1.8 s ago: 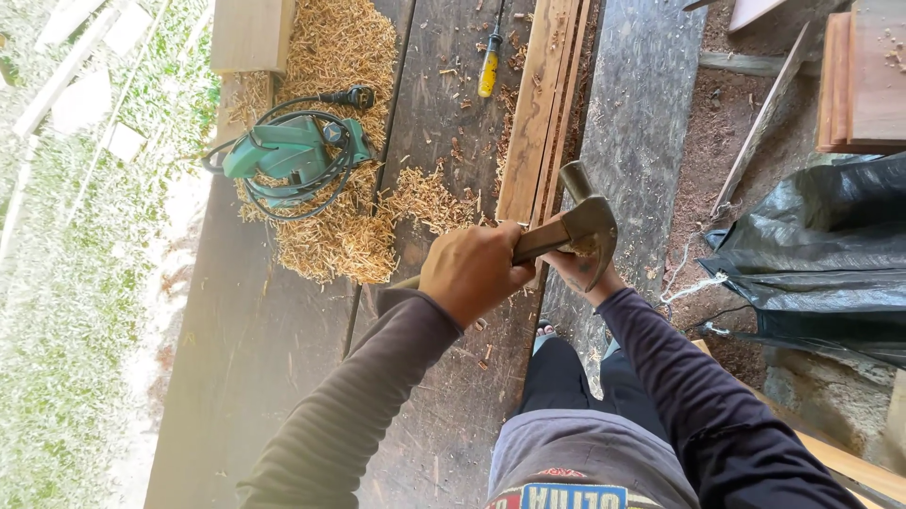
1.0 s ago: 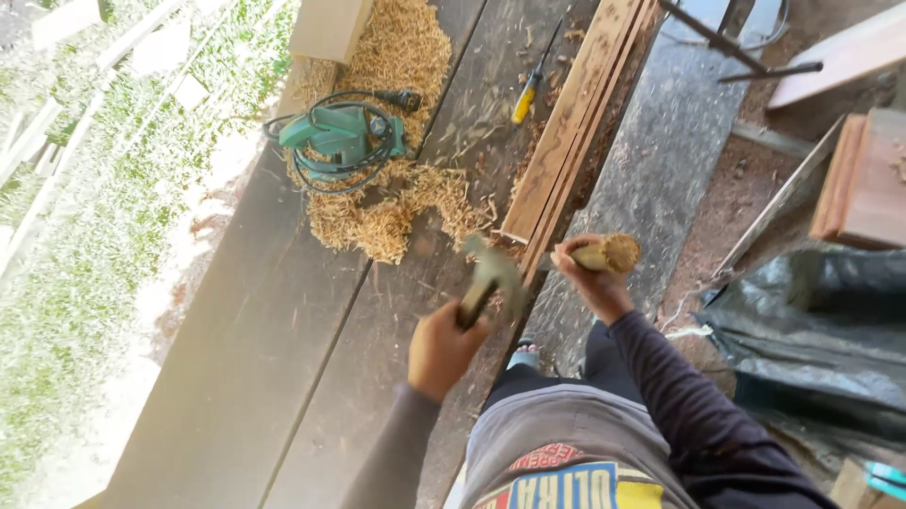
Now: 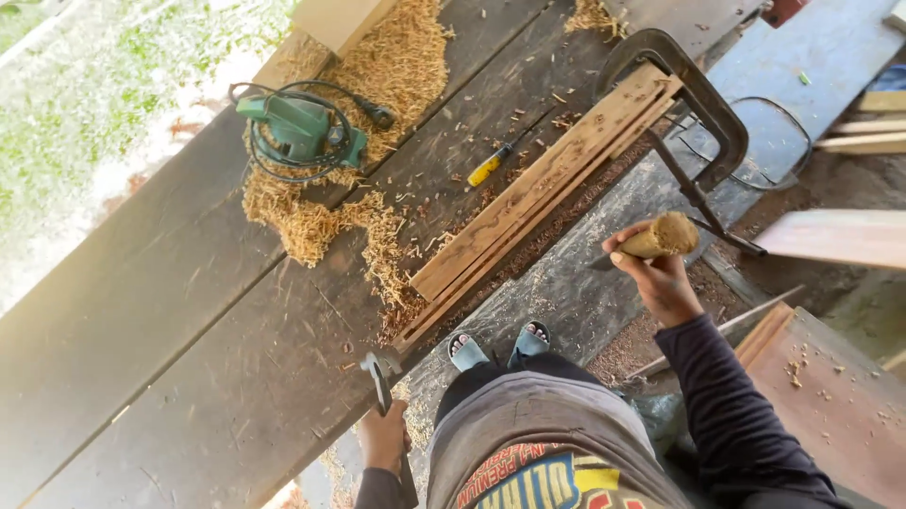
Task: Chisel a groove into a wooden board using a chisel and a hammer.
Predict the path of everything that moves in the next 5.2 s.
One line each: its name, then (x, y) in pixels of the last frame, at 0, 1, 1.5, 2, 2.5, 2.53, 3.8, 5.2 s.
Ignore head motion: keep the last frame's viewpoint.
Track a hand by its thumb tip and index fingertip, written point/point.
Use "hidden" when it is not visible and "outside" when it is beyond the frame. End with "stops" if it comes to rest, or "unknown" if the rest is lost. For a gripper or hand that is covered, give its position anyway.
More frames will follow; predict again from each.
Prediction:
claw hammer: (384, 396) (463, 329) (452, 269) (453, 264) (459, 262) (461, 259) (679, 103) (670, 111)
wooden-handled chisel: (644, 243) (699, 116) (685, 137) (685, 138) (679, 138) (677, 136) hidden hidden
left hand: (402, 405)/(400, 419) (478, 342)/(463, 350) (461, 283)/(447, 288) (460, 276)/(445, 282) (466, 277)/(452, 285) (469, 274)/(455, 281) (659, 117)/(646, 104) (653, 128)/(637, 114)
right hand: (615, 254)/(622, 239) (659, 128)/(675, 116) (651, 138)/(671, 125) (650, 137)/(668, 126) (646, 135)/(664, 127) (645, 134)/(664, 127) (646, 135)/(654, 135) (640, 141)/(648, 142)

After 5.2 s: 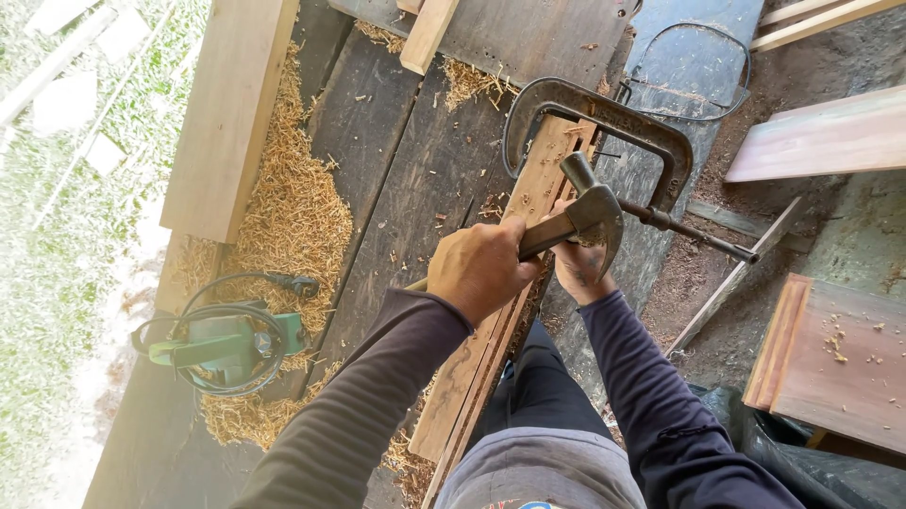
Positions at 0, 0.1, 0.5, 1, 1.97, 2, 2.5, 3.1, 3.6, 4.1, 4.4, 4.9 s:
claw hammer: (549, 232) (551, 230) (555, 227) (535, 233) (542, 229) (541, 229) (553, 226) (554, 218) (553, 219) (549, 219) (533, 219) (533, 216)
left hand: (538, 263)/(516, 247) (539, 263)/(517, 247) (541, 261)/(520, 245) (527, 261)/(510, 245) (535, 260)/(516, 245) (535, 259)/(517, 245) (541, 257)/(519, 246) (543, 249)/(524, 235) (540, 248)/(523, 235) (538, 248)/(520, 238) (524, 249)/(508, 236) (525, 245)/(508, 230)
right hand: (544, 230)/(553, 227) (543, 231)/(554, 228) (548, 224)/(558, 213) (567, 222)/(578, 210) (561, 214)/(564, 205) (561, 214)/(564, 205) (554, 215)/(565, 209) (553, 216)/(564, 209) (551, 216)/(558, 212) (548, 214)/(556, 212) (568, 220)/(581, 212) (569, 222)/(572, 222)

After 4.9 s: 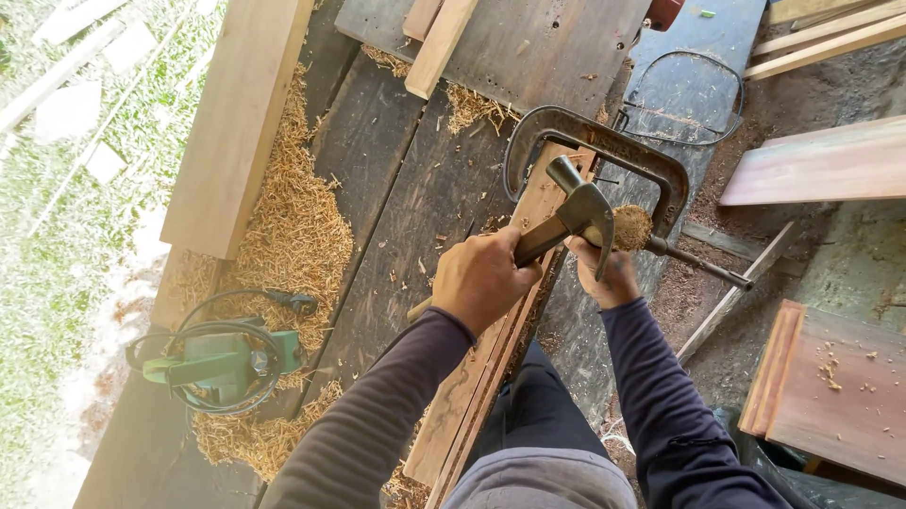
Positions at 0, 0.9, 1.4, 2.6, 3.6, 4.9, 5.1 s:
claw hammer: (542, 238) (563, 243) (566, 243) (534, 237) (531, 260) (391, 418) (393, 415)
wooden-handled chisel: (613, 230) (609, 245) hidden (604, 234) (606, 222) (554, 320) (559, 327)
left hand: (533, 265)/(517, 250) (553, 270)/(534, 258) (557, 267)/(541, 251) (529, 265)/(511, 253) (530, 290)/(512, 278) (401, 438)/(394, 440) (402, 435)/(394, 437)
right hand: (573, 243)/(576, 244) (560, 236)/(568, 230) (562, 236)/(567, 231) (566, 243)/(573, 238) (568, 231)/(575, 227) (524, 326)/(530, 315) (527, 336)/(531, 325)

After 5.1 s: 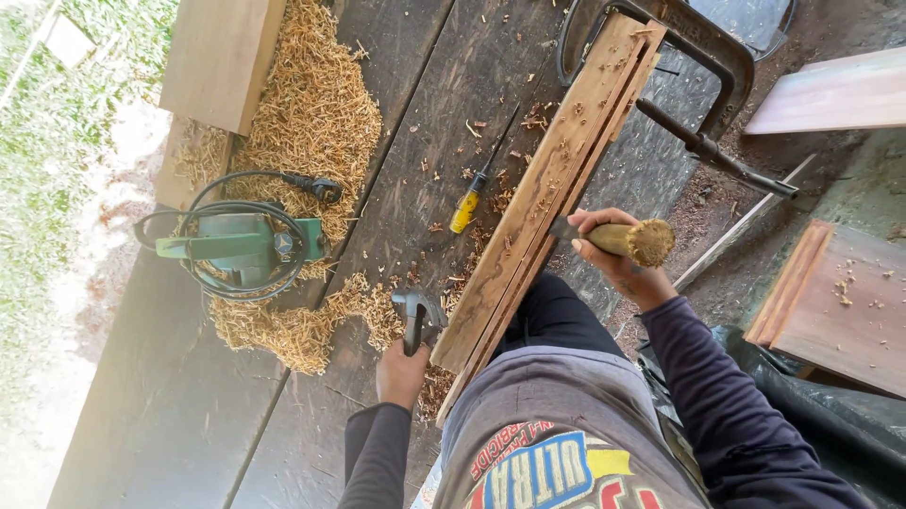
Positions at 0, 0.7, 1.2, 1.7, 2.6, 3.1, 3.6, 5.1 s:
claw hammer: (413, 329) (416, 331) (416, 332) (415, 329) (442, 286) (556, 261) (559, 260) (553, 254)
wooden-handled chisel: (614, 238) (619, 251) (625, 257) (622, 255) (585, 233) hidden hidden (613, 243)
left hand: (424, 348)/(414, 351) (426, 351)/(414, 356) (425, 351)/(411, 357) (424, 351)/(412, 356) (452, 307)/(437, 315) (546, 286)/(522, 276) stops
right hand: (577, 246)/(584, 235) (584, 252)/(588, 244) (590, 257)/(591, 250) (587, 256)/(589, 248) (557, 247)/(560, 233) (549, 255)/(558, 229) (548, 254)/(558, 232) (577, 260)/(579, 243)

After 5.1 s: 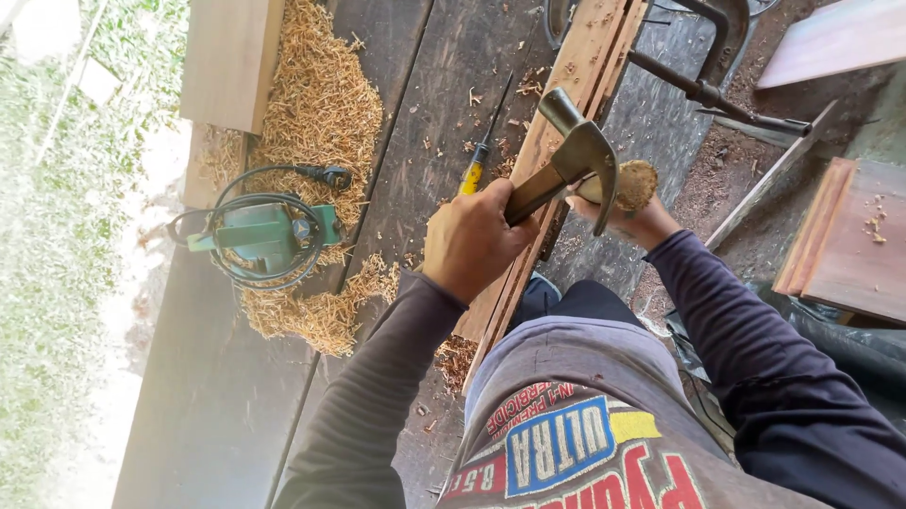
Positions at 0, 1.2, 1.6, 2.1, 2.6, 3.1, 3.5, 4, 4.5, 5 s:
claw hammer: (535, 189) (561, 190) (558, 190) (549, 186) (537, 186) (530, 189) (523, 189) (520, 190) (526, 188) (551, 183)
wooden-handled chisel: (609, 187) hidden hidden (605, 195) (625, 180) (624, 173) (629, 172) (640, 174) (615, 167) (631, 158)
left hand: (532, 217)/(510, 211) (558, 216)/(531, 206) (549, 221)/(529, 200) (546, 217)/(523, 203) (536, 214)/(510, 208) (530, 216)/(506, 211) (521, 218)/(496, 214) (520, 220)/(495, 216) (527, 217)/(500, 211) (545, 216)/(527, 200)
right hand: (575, 208)/(576, 192) (549, 209)/(555, 185) (549, 211)/(554, 188) (571, 213)/(573, 197) (584, 196)/(587, 171) (585, 189)/(586, 170) (595, 191)/(597, 170) (602, 191)/(604, 175) (576, 185)/(578, 173) (580, 197)/(579, 170)

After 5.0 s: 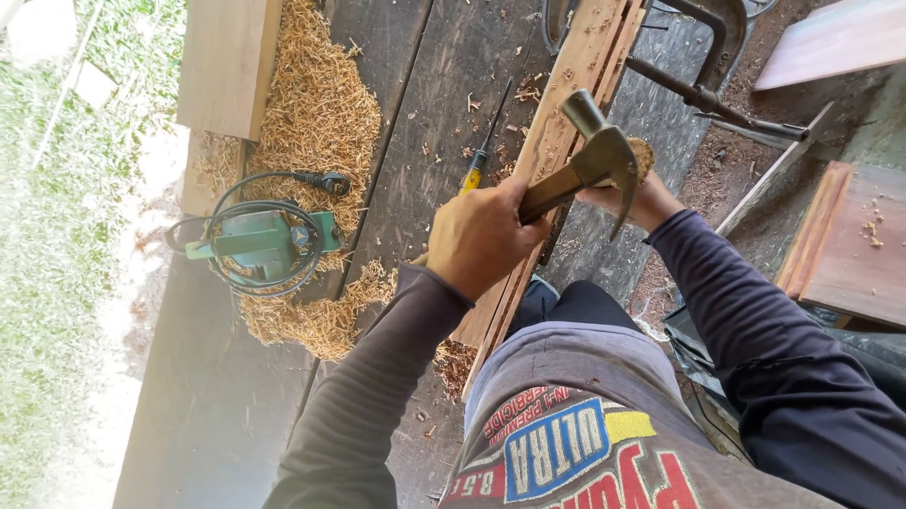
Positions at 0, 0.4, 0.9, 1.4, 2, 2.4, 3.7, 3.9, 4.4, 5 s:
claw hammer: (551, 188) (560, 186) (559, 187) (560, 184) (565, 180) (562, 185) (513, 203) (517, 203) (552, 185) (591, 180)
wooden-handled chisel: (631, 160) hidden hidden hidden (599, 187) hidden (612, 188) (607, 185) (610, 183) (620, 191)
left hand: (545, 222)/(526, 205) (551, 214)/(532, 198) (548, 215)/(531, 200) (549, 210)/(529, 202) (560, 212)/(537, 197) (554, 213)/(537, 194) (516, 228)/(494, 227) (520, 229)/(496, 228) (548, 214)/(524, 204) (579, 212)/(561, 190)
right hand: (581, 199)/(579, 172) (569, 197)/(571, 174) (564, 201)/(570, 169) (561, 203)/(564, 179) (563, 204)/(563, 176) (563, 197)/(571, 179) (582, 205)/(584, 188) (579, 205)/(578, 181) (577, 203)/(580, 185) (571, 202)/(568, 177)

